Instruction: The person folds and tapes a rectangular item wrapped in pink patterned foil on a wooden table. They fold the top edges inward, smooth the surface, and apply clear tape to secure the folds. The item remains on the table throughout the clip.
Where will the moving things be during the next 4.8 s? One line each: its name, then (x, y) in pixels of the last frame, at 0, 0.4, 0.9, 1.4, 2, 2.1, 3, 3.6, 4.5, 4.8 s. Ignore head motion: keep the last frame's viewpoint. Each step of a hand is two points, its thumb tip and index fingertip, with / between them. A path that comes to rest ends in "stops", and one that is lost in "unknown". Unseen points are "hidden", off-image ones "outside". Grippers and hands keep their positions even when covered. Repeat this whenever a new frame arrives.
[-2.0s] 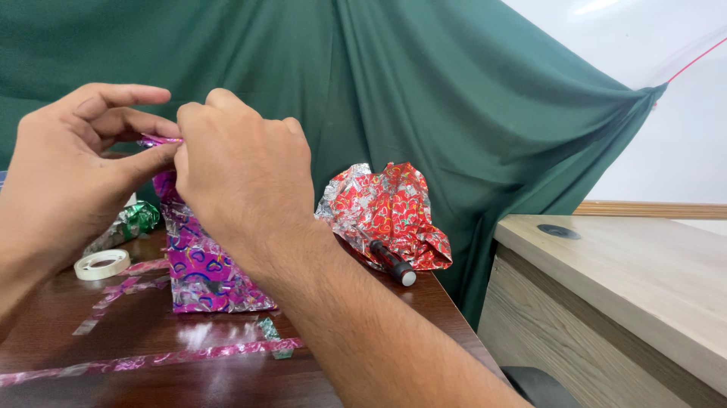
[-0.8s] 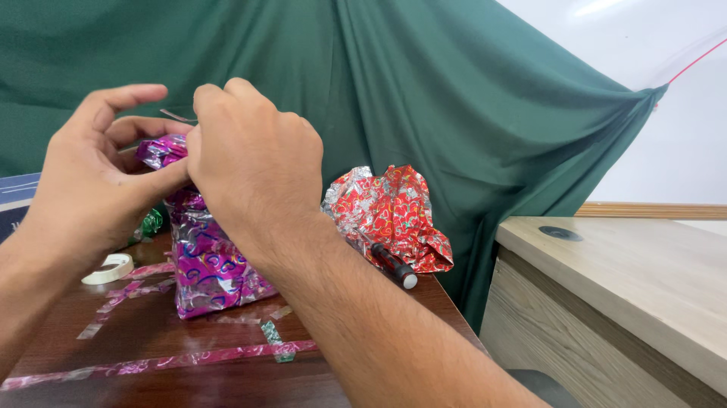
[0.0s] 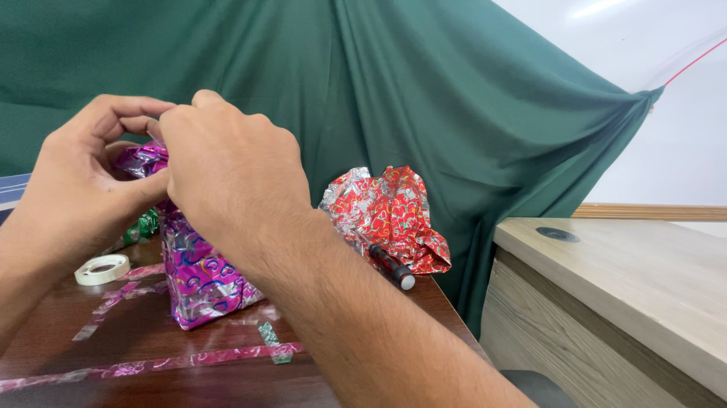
pink foil-wrapped package: (204, 233) (205, 233) (203, 231) (206, 228) (210, 227) (211, 227) (209, 226) (212, 225) (223, 227) (222, 227)
left hand: (184, 172)/(167, 120) (184, 175)/(167, 138) (173, 171)/(169, 149) (136, 139)/(168, 150) (150, 141)/(171, 148) (148, 142)/(169, 149) (196, 176)/(170, 154) (203, 189)/(174, 150) (214, 200)/(197, 149) (210, 204)/(194, 150)
right hand: (183, 157)/(189, 143) (180, 167)/(185, 148) (187, 154)/(190, 149) (202, 176)/(189, 161) (195, 204)/(184, 191) (193, 212)/(181, 193) (259, 200)/(270, 194) (240, 200)/(293, 181) (235, 185)/(272, 181) (233, 191)/(256, 187)

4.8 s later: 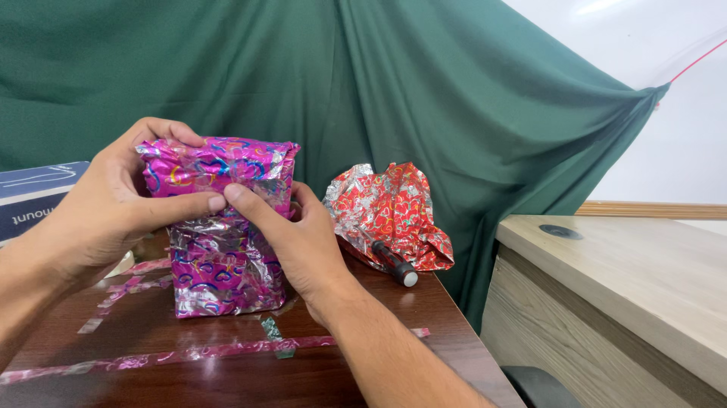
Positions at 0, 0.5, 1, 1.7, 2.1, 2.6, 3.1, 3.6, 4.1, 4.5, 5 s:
pink foil-wrapped package: (224, 227) (225, 227) (208, 234) (282, 209) (250, 235) (236, 259) (226, 280) stops
roll of clear tape: (114, 265) (114, 265) (114, 265) (114, 265) (114, 265) (130, 241) (146, 219) (161, 198) (245, 196) (253, 201) (262, 211)
left hand: (212, 203)/(195, 149) (213, 179)/(203, 141) (171, 146)/(178, 165) (7, 137)/(34, 129) (154, 229)/(159, 200) (146, 259)/(170, 234) (156, 268)/(168, 246) (165, 176)/(163, 168) (241, 195)/(239, 163) (229, 184)/(239, 175) (239, 202)/(244, 192)
right hand: (234, 191)/(257, 186) (238, 189)/(267, 186) (234, 213)/(272, 203) (331, 189)/(304, 204) (286, 200)/(268, 217) (265, 224)/(290, 228) (263, 234)/(291, 242) (265, 240)/(285, 247) (224, 237)/(249, 206) (238, 220)/(255, 198) (234, 230)/(260, 176)

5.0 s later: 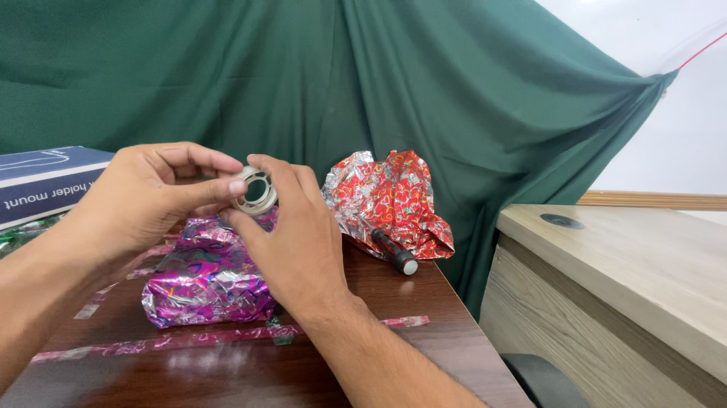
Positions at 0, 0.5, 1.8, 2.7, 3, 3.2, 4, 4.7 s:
roll of clear tape: (253, 190) (250, 191) (262, 189) (251, 193) (247, 188) (252, 183) (238, 187) (251, 179)
left hand: (234, 186)/(239, 176) (225, 179)/(236, 180) (241, 185)/(256, 203) (237, 195)/(251, 215) (235, 206)/(256, 208) (230, 187)/(252, 204) (225, 166)/(240, 179) (247, 165)/(256, 195)
right hand: (229, 215)/(255, 159) (224, 219)/(254, 164) (253, 213)/(260, 160) (233, 215)/(252, 166) (234, 213)/(256, 157) (230, 213)/(269, 160) (234, 192)/(247, 177) (237, 196)/(256, 187)

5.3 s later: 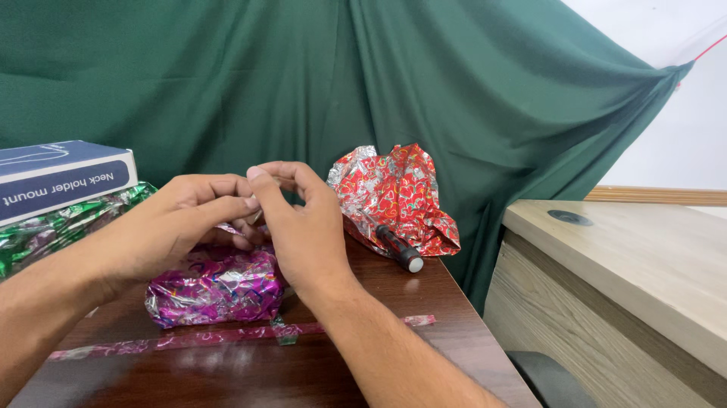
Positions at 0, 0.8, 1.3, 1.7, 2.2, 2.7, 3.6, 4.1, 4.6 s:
roll of clear tape: (254, 204) (251, 206) (254, 205) (271, 191) (260, 195) (256, 197) (268, 192) (260, 192) (272, 190)
left hand: (255, 200)/(262, 223) (249, 206)/(265, 225) (259, 208)/(270, 226) (266, 195)/(280, 211) (255, 175)/(266, 194) (249, 187)/(261, 196) (240, 194)/(256, 185) (239, 188)/(255, 175) (245, 193)/(254, 190)
right hand: (255, 172)/(252, 173) (252, 172)/(256, 183) (256, 172)/(263, 182) (283, 155)/(278, 185) (261, 167)/(267, 178) (251, 178)/(261, 189) (253, 171)/(265, 180) (254, 171)/(265, 182) (258, 174)/(278, 176)

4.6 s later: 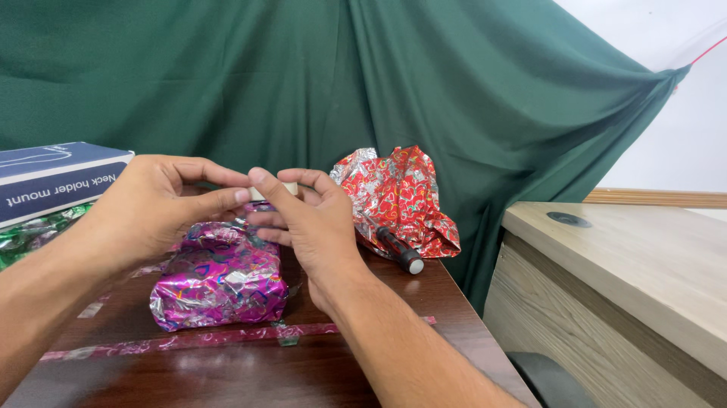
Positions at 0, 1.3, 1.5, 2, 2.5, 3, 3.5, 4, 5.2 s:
left hand: (244, 195)/(253, 191) (236, 198)/(247, 195) (235, 193)/(241, 197) (250, 189)/(253, 200) (243, 204)/(244, 201) (242, 207)/(245, 200) (254, 190)/(256, 200) (248, 201)/(246, 201) (247, 218)/(227, 207)
right hand: (258, 175)/(277, 178) (256, 180)/(272, 172) (253, 181)/(267, 175) (263, 174)/(273, 174) (259, 179)/(264, 181) (259, 179)/(264, 183) (266, 174)/(269, 182) (259, 190)/(286, 188) (248, 199)/(273, 200)

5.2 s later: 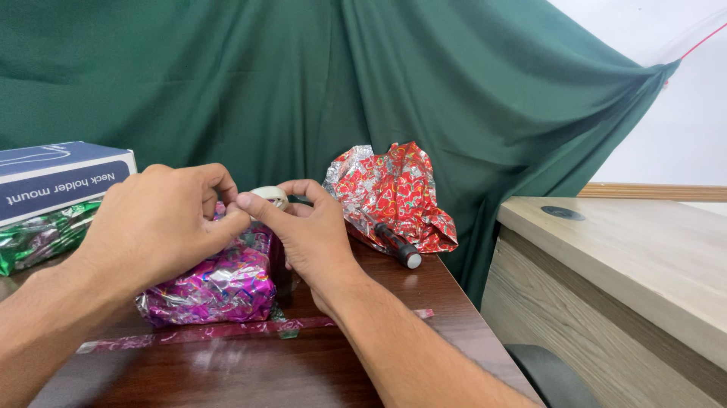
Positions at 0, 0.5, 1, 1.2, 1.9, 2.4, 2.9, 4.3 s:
pink foil-wrapped package: (214, 265) (214, 265) (214, 265) (187, 254) (194, 259) (185, 264) (163, 210) (206, 233)
roll of clear tape: (266, 199) (262, 182) (202, 175) (189, 179) (202, 185) (221, 209) (154, 158) (302, 219)
left hand: (243, 217)/(222, 206) (257, 193)/(252, 169) (200, 171)/(205, 188) (188, 179)/(194, 192) (209, 162)/(194, 203) (250, 250)/(195, 210) (196, 189)/(173, 199) (277, 241)/(268, 184)
right hand: (244, 198)/(268, 199) (267, 172)/(280, 180) (289, 219)/(291, 221) (277, 214)/(272, 195) (270, 255)/(279, 235) (272, 250)/(288, 232) (294, 242)/(282, 236) (310, 233)/(316, 224)

